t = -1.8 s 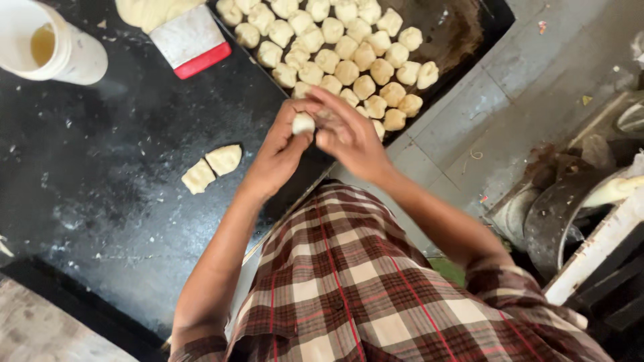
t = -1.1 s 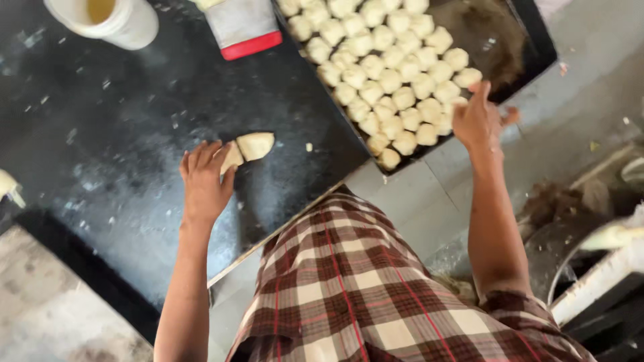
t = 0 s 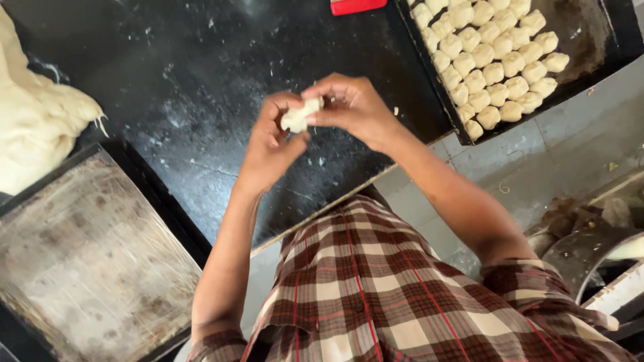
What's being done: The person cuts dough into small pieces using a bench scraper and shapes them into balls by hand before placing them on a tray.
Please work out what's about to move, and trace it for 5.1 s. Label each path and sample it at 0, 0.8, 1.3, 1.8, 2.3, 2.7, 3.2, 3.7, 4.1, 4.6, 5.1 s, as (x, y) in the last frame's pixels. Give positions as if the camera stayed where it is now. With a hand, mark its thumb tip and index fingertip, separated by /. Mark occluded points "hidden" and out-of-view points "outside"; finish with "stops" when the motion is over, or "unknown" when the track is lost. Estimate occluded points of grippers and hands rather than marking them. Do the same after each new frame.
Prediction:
small dough piece: (298, 118) (335, 70) (455, 83) (540, 93) stops
small dough piece: (370, 100) (370, 100) (370, 100) (341, 101) (280, 119) (244, 138) (275, 132) (301, 135) (383, 116) hidden hidden
tiny dough scrap: hidden hidden hidden hidden hidden hidden hidden (278, 116) (304, 141) stops
left hand: (304, 132)/(305, 104) (332, 90)/(330, 64) (362, 98)/(373, 85) (331, 109)/(333, 99) (271, 126)/(280, 103) (248, 145)/(245, 133) (268, 132)/(266, 128) (294, 140)/(309, 116) (359, 125)/(330, 61) (392, 117)/(367, 90) (393, 110)/(365, 85)
right hand: (312, 113)/(308, 92) (352, 111)/(349, 93) (532, 83)/(532, 68) (488, 98)/(488, 87) (291, 141)/(274, 116) (255, 141)/(251, 126) (282, 144)/(280, 118) (305, 133)/(304, 115) (386, 123)/(391, 98) (513, 8)/(511, 15) (441, 74)/(445, 61)

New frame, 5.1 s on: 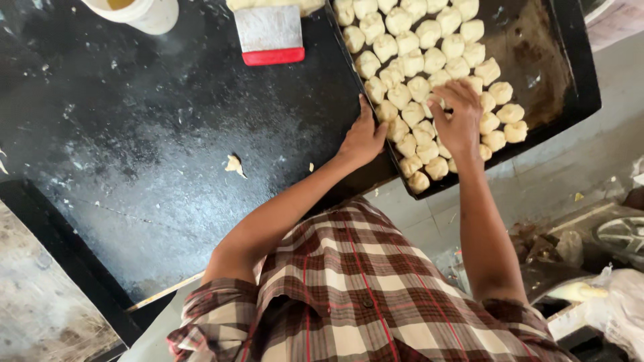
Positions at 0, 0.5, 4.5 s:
bench scraper with red handle: (270, 35) (270, 35) (193, 160)
white plastic oil container: (133, 12) (156, 8) hidden
large flat slab of dough: (277, 4) (277, 4) (278, 96)
left hand: (384, 126)/(359, 98) (166, 17)/outside (197, 149)/(179, 145)
right hand: (433, 98)/(438, 85) (305, 40)/(317, 9) (244, 68)/(261, 55)

